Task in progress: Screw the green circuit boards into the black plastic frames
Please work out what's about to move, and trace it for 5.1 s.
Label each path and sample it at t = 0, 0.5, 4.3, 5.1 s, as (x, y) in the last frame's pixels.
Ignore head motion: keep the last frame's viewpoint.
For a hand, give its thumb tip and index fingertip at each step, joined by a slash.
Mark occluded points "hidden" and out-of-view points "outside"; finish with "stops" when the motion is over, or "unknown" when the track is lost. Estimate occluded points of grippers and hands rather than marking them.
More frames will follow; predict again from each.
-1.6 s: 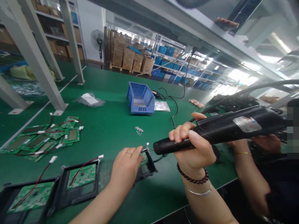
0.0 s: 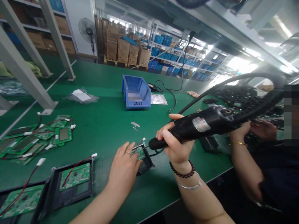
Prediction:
black electric screwdriver: (192, 127) (188, 127) (179, 129) (190, 126)
black plastic frame with green circuit board: (140, 161) (140, 161) hidden (140, 155)
right hand: (163, 130)/(170, 117) (160, 131)/(167, 118) (163, 133)/(164, 117) (171, 128)/(175, 116)

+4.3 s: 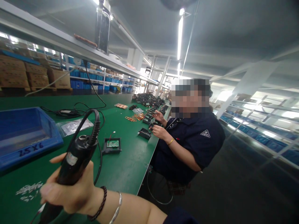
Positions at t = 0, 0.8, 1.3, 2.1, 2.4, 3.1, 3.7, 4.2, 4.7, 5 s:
black electric screwdriver: (71, 171) (81, 160) (117, 139) (51, 156) (45, 171) hidden hidden outside outside (4, 195)
black plastic frame with green circuit board: hidden outside (92, 175) (82, 178) stops
right hand: (15, 210)/(47, 166) (46, 183)/(59, 159) (97, 143)/(106, 131) (21, 168)/(37, 151) (1, 196)/(21, 161) unknown

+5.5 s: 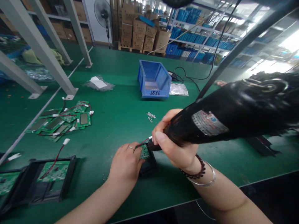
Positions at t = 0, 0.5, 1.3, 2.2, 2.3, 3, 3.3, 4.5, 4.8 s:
black electric screwdriver: (210, 118) (243, 95) (254, 110) hidden hidden (180, 156) (185, 163) hidden hidden
black plastic frame with green circuit board: (143, 159) (143, 158) (142, 160) (139, 161) (140, 160) (141, 160) (142, 159) (139, 163) (139, 163)
left hand: (141, 159)/(142, 150) (139, 158)/(141, 150) (139, 146)/(139, 144) (151, 175)/(148, 169) (150, 180)/(149, 175) (144, 177)/(148, 167) (143, 177)/(148, 169) (139, 175)/(137, 163) (140, 174)/(141, 176)
right hand: (155, 133)/(161, 129) (192, 106)/(203, 90) (203, 109)/(220, 95) (211, 167)/(224, 123) (191, 174)/(207, 131) (132, 159)/(139, 145) (129, 171)/(125, 140) unknown

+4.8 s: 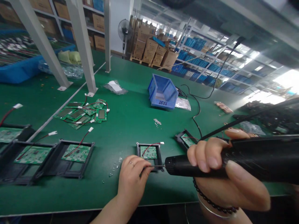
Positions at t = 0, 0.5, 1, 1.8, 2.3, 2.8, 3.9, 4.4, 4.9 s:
black electric screwdriver: (245, 160) (238, 160) (219, 147) (215, 131) (259, 128) (212, 116) (289, 176) (278, 168) (259, 159)
black plastic frame with green circuit board: (150, 156) (150, 156) (150, 156) (153, 154) (224, 145) (223, 143) stops
black plastic frame with green circuit board: (72, 159) (72, 159) (72, 159) (72, 159) (72, 159) (96, 162) (153, 163) (151, 162) (150, 162)
left hand: (151, 164)/(150, 167) (155, 171)/(153, 167) (150, 167)/(153, 166) (150, 167)/(155, 163) (123, 182)/(128, 172) (115, 178)/(119, 169) (156, 158)/(156, 157) (153, 163)/(155, 159) (145, 160)/(150, 156)
right hand: (235, 167)/(231, 134) (196, 156)/(210, 136) (183, 147)/(193, 138) (189, 135)/(194, 121) (234, 125)/(241, 126) (191, 114)/(199, 107) outside (230, 168)/(239, 139) (223, 155)/(231, 137)

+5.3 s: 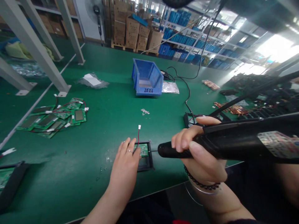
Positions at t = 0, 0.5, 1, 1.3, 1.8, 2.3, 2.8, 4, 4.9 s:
black electric screwdriver: (231, 140) (223, 136) (224, 135) (220, 135) (214, 144) (193, 90) (184, 92) (220, 145) (199, 112)
left hand: (133, 155)/(139, 149) (133, 155)/(140, 147) (133, 155)/(139, 150) (134, 155)/(139, 150) (135, 154)/(139, 150) (134, 155)/(139, 151) (131, 154)/(138, 151) (141, 155)/(142, 155) (136, 153)/(140, 153)
right hand: (189, 143)/(201, 122) (183, 138)/(193, 119) (182, 140)/(192, 118) (175, 140)/(185, 119) (159, 149)/(168, 129) (171, 92)/(179, 83) (164, 94)/(172, 84) (176, 145)/(187, 120) (169, 132)/(169, 106)

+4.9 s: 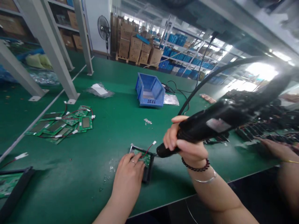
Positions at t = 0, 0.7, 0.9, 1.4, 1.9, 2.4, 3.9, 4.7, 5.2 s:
black electric screwdriver: (203, 126) (190, 110) (217, 133) (220, 160) (212, 159) (212, 157) (213, 163) (207, 170) (182, 152)
left hand: (141, 162)/(144, 163) (140, 161)/(144, 160) (138, 159)/(140, 155) (142, 162)/(143, 162) (144, 163)/(142, 166) (145, 163)/(144, 167) (147, 166)/(143, 171) (148, 184)/(152, 181) (146, 183)/(150, 174)
right hand: (178, 142)/(178, 119) (170, 111)/(178, 100) (203, 135)/(217, 110) (223, 174)/(228, 133) (215, 175)/(214, 135) (207, 173)/(204, 133) (205, 177)/(202, 139) (177, 176)/(184, 142) (153, 158)/(158, 136)

